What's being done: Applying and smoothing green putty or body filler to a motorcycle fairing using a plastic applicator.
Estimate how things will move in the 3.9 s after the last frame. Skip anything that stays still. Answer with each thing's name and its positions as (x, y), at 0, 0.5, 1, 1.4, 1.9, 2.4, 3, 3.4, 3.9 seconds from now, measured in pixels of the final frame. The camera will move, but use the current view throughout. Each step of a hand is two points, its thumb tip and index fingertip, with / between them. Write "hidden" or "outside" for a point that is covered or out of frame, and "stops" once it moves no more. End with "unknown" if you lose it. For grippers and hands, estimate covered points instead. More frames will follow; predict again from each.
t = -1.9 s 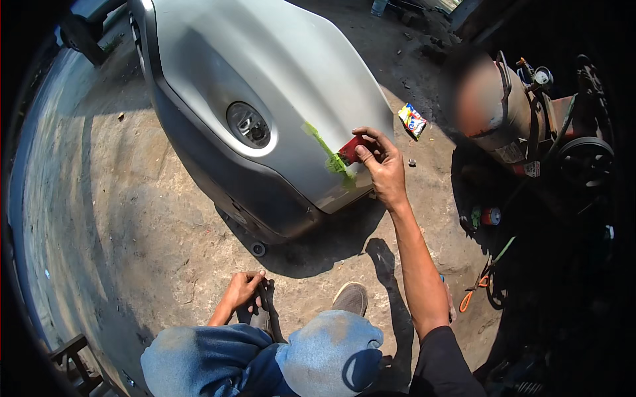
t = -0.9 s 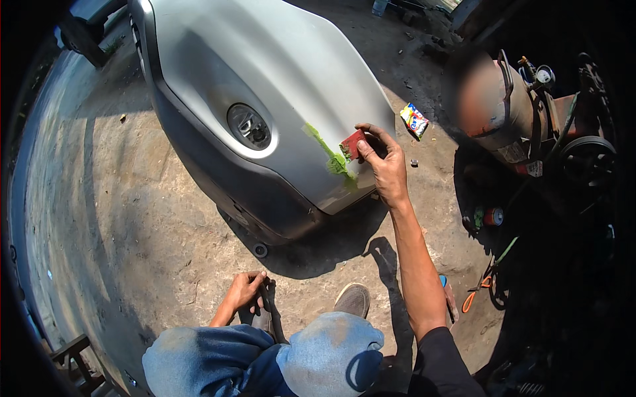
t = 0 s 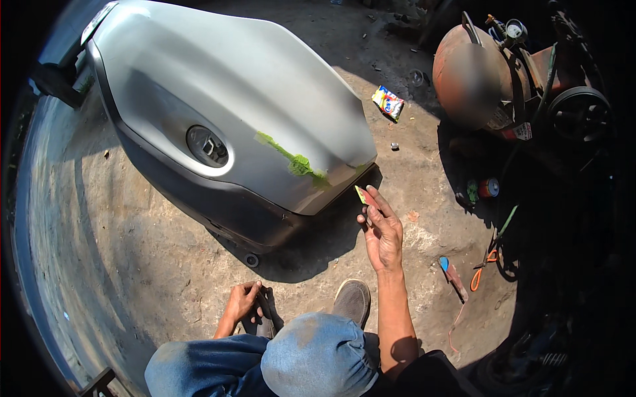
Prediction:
red plastic putty applicator: (367, 198) (350, 167) (316, 156) (306, 153) (309, 153) (310, 152) (323, 145) (308, 149) (308, 144)
right hand: (375, 206)/(369, 190) (360, 164)/(361, 149) (322, 154)/(321, 145) (311, 153)/(309, 146) (313, 152)/(312, 145) (315, 151)/(315, 143) (332, 145)/(334, 135) (315, 147)/(316, 137) (316, 140)/(317, 129)

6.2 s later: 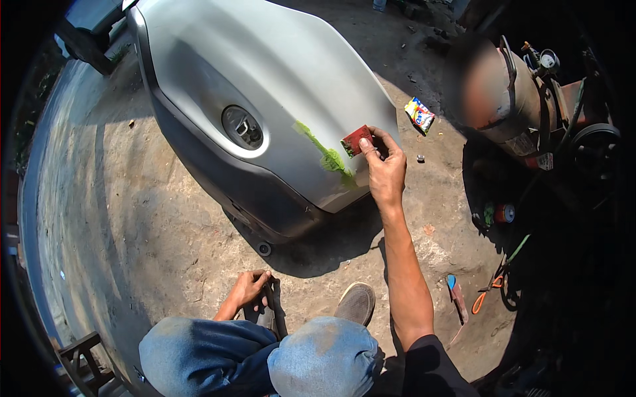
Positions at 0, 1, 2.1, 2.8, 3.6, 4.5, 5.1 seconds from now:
red plastic putty applicator: (357, 141) (385, 206) (434, 223) (345, 196) (327, 180) (327, 181) (336, 194)
left hand: (268, 272)/(270, 282) (271, 272)/(273, 281) (198, 218)/(205, 218) (185, 182)/(182, 185) stops
right hand: (359, 138)/(362, 130) (397, 210)/(394, 204) (442, 259)/(425, 219) (325, 202)/(350, 199) (308, 184)/(335, 179) (309, 189)/(333, 180) (323, 202)/(341, 196)

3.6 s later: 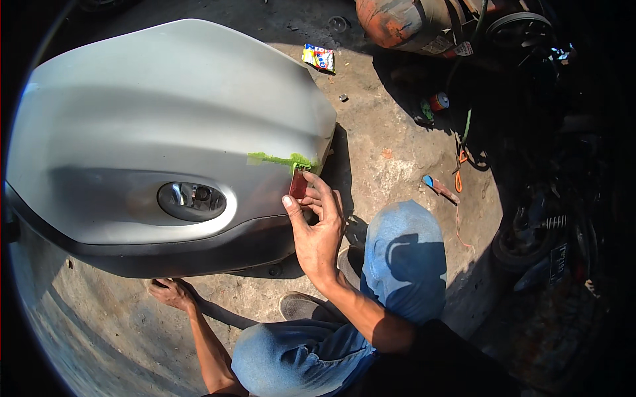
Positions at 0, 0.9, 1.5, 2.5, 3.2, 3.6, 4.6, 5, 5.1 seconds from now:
red plastic putty applicator: (298, 183) (300, 183) (313, 188) (303, 187) (332, 173) (311, 178) (322, 175) (316, 179) (313, 180)
right hand: (286, 199)/(304, 176) (289, 202)/(304, 178) (310, 204)/(317, 186) (319, 178)/(306, 187) (332, 185)/(336, 167) (303, 195)/(318, 170) (324, 181)/(323, 173) (320, 174)/(314, 175) (319, 173)/(312, 182)

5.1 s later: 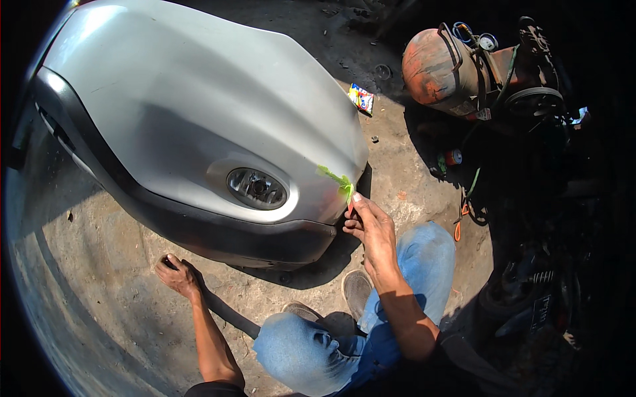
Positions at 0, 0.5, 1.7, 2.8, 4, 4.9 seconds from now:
red plastic putty applicator: (351, 200) (348, 198) (349, 189) (375, 203) (346, 198) (344, 200)
right hand: (359, 196)/(349, 203) (359, 191)/(352, 200) (361, 181)/(359, 190) (391, 203)/(375, 199) (363, 191)/(349, 196) (331, 212)/(348, 196)

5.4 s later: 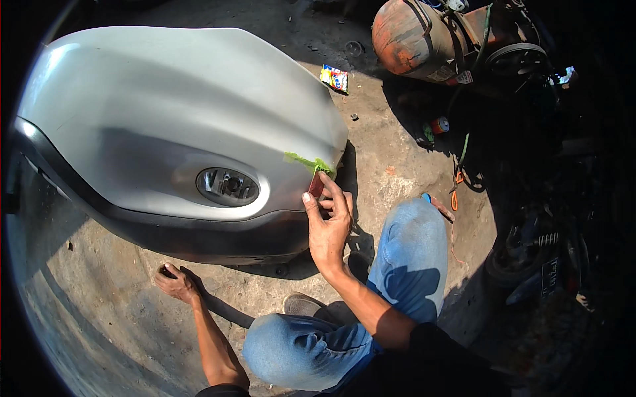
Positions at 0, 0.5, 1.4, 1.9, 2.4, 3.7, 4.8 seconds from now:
red plastic putty applicator: (317, 184) (321, 187) (318, 193) (322, 193) (328, 188) (336, 180) (324, 174)
right hand: (305, 197)/(321, 176) (309, 201)/(324, 180) (308, 207)/(321, 184) (314, 207)/(326, 184) (340, 184)/(331, 183) (355, 173)/(346, 177) (340, 166)/(334, 173)

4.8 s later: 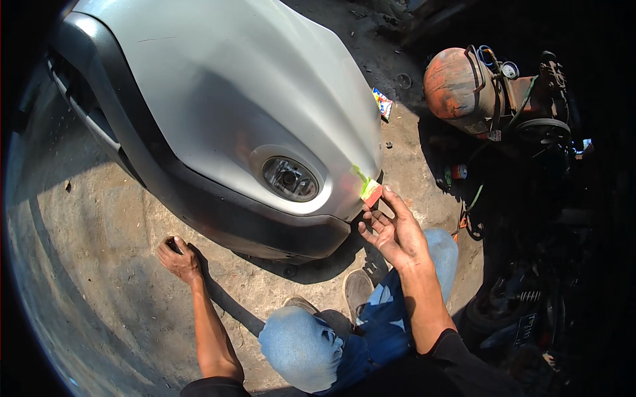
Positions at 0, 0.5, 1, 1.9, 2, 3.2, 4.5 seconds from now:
red plastic putty applicator: (371, 193) (461, 157) (428, 224) (355, 196) (355, 195) (362, 184) (377, 194)
left hand: (176, 236)/(170, 240) (175, 235)/(169, 239) (166, 239)/(157, 238) (203, 263)/(194, 264) (204, 263)/(197, 263) stops
right hand: (388, 189)/(378, 193) (491, 170)/(465, 159) (441, 232)/(430, 215) (342, 212)/(358, 192) (344, 212)/(359, 192) (364, 204)/(363, 189) (377, 212)/(378, 197)

